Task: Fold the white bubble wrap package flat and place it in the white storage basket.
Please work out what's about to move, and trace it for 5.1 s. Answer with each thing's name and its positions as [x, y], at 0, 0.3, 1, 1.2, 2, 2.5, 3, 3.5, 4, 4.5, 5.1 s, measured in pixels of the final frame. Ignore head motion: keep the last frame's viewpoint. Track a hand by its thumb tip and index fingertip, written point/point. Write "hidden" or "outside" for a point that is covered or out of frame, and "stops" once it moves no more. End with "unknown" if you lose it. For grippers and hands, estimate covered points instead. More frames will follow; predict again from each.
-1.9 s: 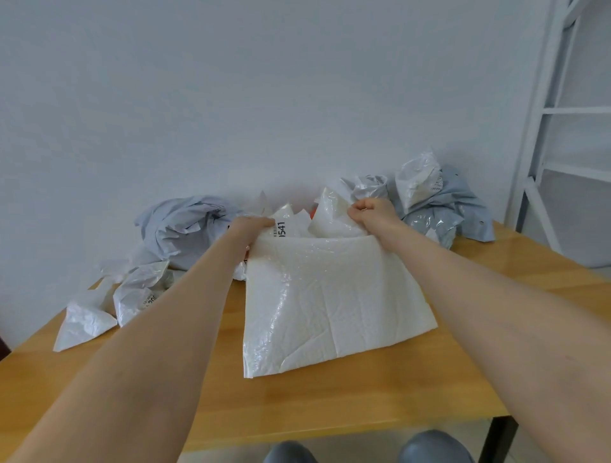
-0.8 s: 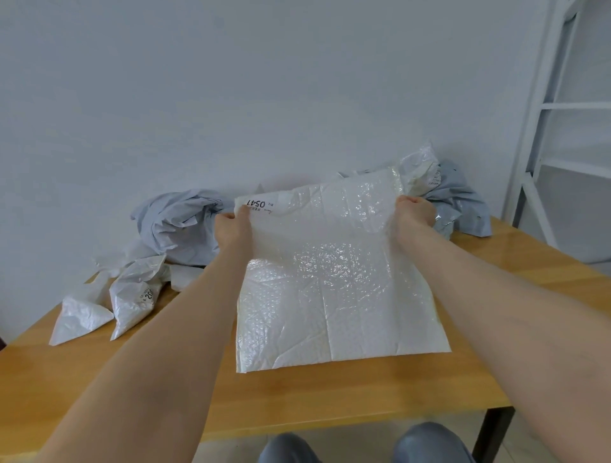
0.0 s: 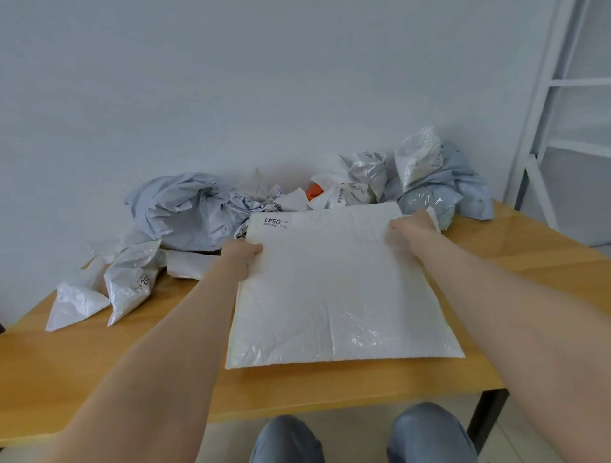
large white bubble mailer: [332, 282] [345, 286] [337, 295] [337, 295] [338, 291] [338, 291] [339, 290] [343, 293] [346, 291] [346, 290] [355, 305]
left hand: [265, 248]/[256, 247] [283, 255]/[274, 251] [265, 267]/[259, 259] [274, 245]/[271, 233] [324, 266]/[311, 253] [325, 268]/[311, 253] [317, 266]/[307, 255] [326, 272]/[311, 257] [331, 305]/[314, 280] [332, 306]/[314, 280] [334, 288]/[331, 270]
right hand: [388, 225]/[405, 219] [393, 238]/[408, 231] [394, 258]/[403, 250] [370, 231]/[388, 217] [333, 265]/[353, 246] [335, 267]/[351, 247] [343, 261]/[351, 252] [343, 272]/[361, 257] [343, 300]/[364, 273] [342, 299]/[363, 274] [366, 306]/[372, 280]

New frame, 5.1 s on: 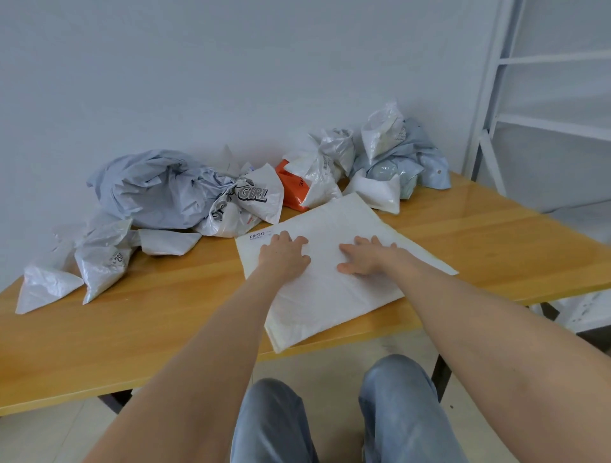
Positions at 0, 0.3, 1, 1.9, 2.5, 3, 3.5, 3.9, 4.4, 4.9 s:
large white bubble mailer: [327, 267] [334, 276] [341, 266] [339, 270] [337, 268] [336, 264] [337, 260] [338, 255] stops
left hand: [307, 252]/[304, 237] [318, 258]/[311, 238] [332, 250]/[315, 249] [316, 235]/[299, 215] [322, 230]/[309, 216] [320, 227]/[307, 214] [319, 232]/[310, 230] [328, 250]/[310, 232] [327, 247]/[310, 230] [327, 247]/[315, 246]
right hand: [337, 267]/[342, 245] [356, 270]/[341, 249] [348, 247]/[361, 238] [338, 230]/[353, 211] [331, 223]/[348, 210] [338, 223]/[349, 211] [336, 241]/[355, 223] [337, 240]/[356, 223] [347, 234]/[357, 229] [337, 257]/[359, 238]

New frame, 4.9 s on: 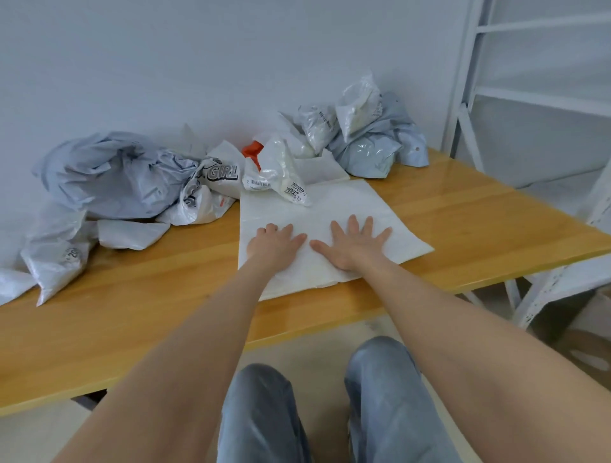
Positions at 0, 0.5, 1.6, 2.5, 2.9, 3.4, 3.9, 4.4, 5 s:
large white bubble mailer: [315, 236] [315, 235] [314, 245] [318, 248] [317, 244] [317, 236] [316, 236] [314, 237] [301, 246]
small white package with shipping label: [277, 172] [277, 172] [277, 172] [277, 172] [277, 172] [277, 172] [277, 172] [277, 172] [269, 188]
left hand: [302, 231]/[290, 230] [304, 249]/[284, 227] [314, 210]/[296, 193] [312, 214]/[298, 200] [298, 210]/[297, 218] [311, 235]/[292, 217] [311, 240]/[291, 223] [310, 240]/[290, 223] [251, 213]/[234, 204]
right hand: [312, 241]/[336, 220] [315, 236]/[336, 218] [311, 206]/[329, 186] [313, 209]/[329, 194] [327, 203]/[335, 199] [318, 231]/[344, 214] [316, 236]/[339, 216] [317, 238]/[339, 216] [296, 221]/[314, 186]

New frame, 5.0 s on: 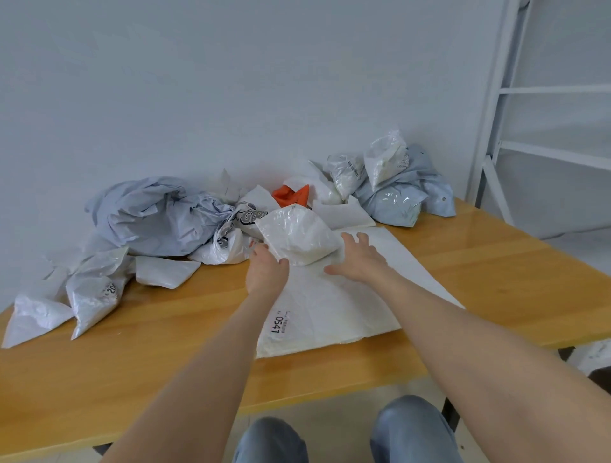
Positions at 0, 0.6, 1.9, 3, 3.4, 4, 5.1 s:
small white package with shipping label: [299, 235] [295, 211] [302, 199] [290, 168] [269, 160] [270, 161] [282, 168]
left hand: [281, 259]/[264, 248] [287, 226]/[272, 217] [285, 239]/[275, 231] [282, 182]/[284, 184] [257, 183]/[238, 179] [270, 191]/[256, 183] [282, 269]/[268, 264]
right hand: [324, 269]/[343, 234] [315, 226]/[312, 226] [313, 224]/[320, 207] [322, 179]/[319, 177] [281, 180]/[285, 173] [294, 193]/[289, 178] [376, 274]/[383, 268]

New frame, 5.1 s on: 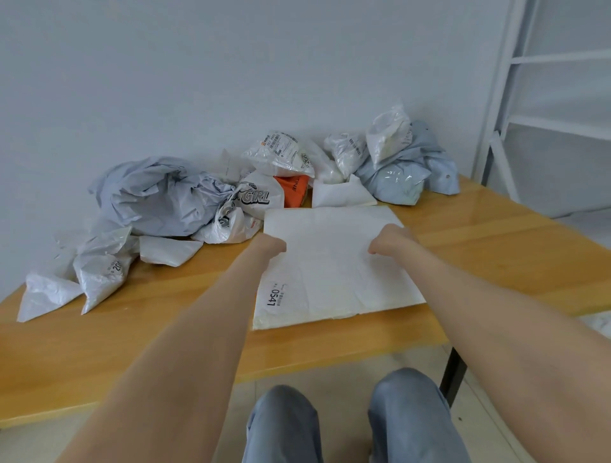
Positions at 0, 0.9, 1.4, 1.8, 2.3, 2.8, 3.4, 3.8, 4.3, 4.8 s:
large white bubble mailer: [332, 263] [321, 255] [319, 227] [313, 142] [320, 161] [310, 217] [323, 230] [306, 237] [254, 245] [141, 299]
left hand: [282, 247]/[269, 243] [248, 237]/[247, 225] [243, 206]/[248, 194] [224, 150]/[226, 143] [221, 174]/[230, 172] [224, 212]/[227, 194] [249, 225]/[246, 217] [238, 224]/[233, 217] [148, 237]/[163, 244] outside

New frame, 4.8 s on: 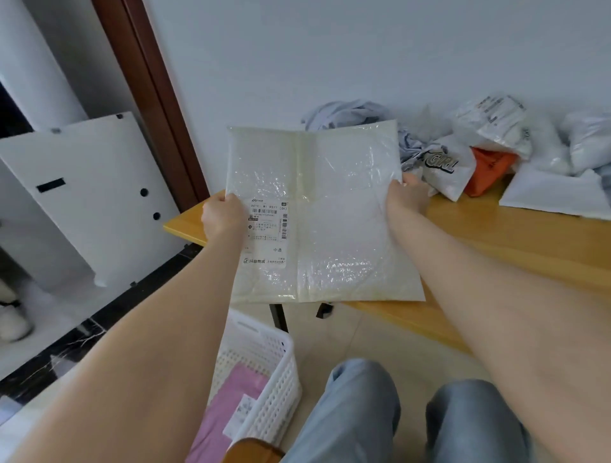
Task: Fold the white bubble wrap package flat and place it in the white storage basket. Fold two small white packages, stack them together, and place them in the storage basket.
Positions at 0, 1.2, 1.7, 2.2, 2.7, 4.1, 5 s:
large white bubble mailer: [315, 215] [145, 361] [164, 417] [173, 452] [178, 458] [199, 449] [199, 449]
left hand: [226, 203]/[238, 207] [90, 434]/[98, 432] outside outside outside [212, 384]/[207, 380] [209, 269]/[216, 268]
right hand: [402, 182]/[399, 173] [196, 311]/[193, 318] [211, 370]/[207, 370] [207, 400]/[208, 396] [206, 414]/[209, 407] [221, 365]/[222, 354] [237, 299]/[236, 299]

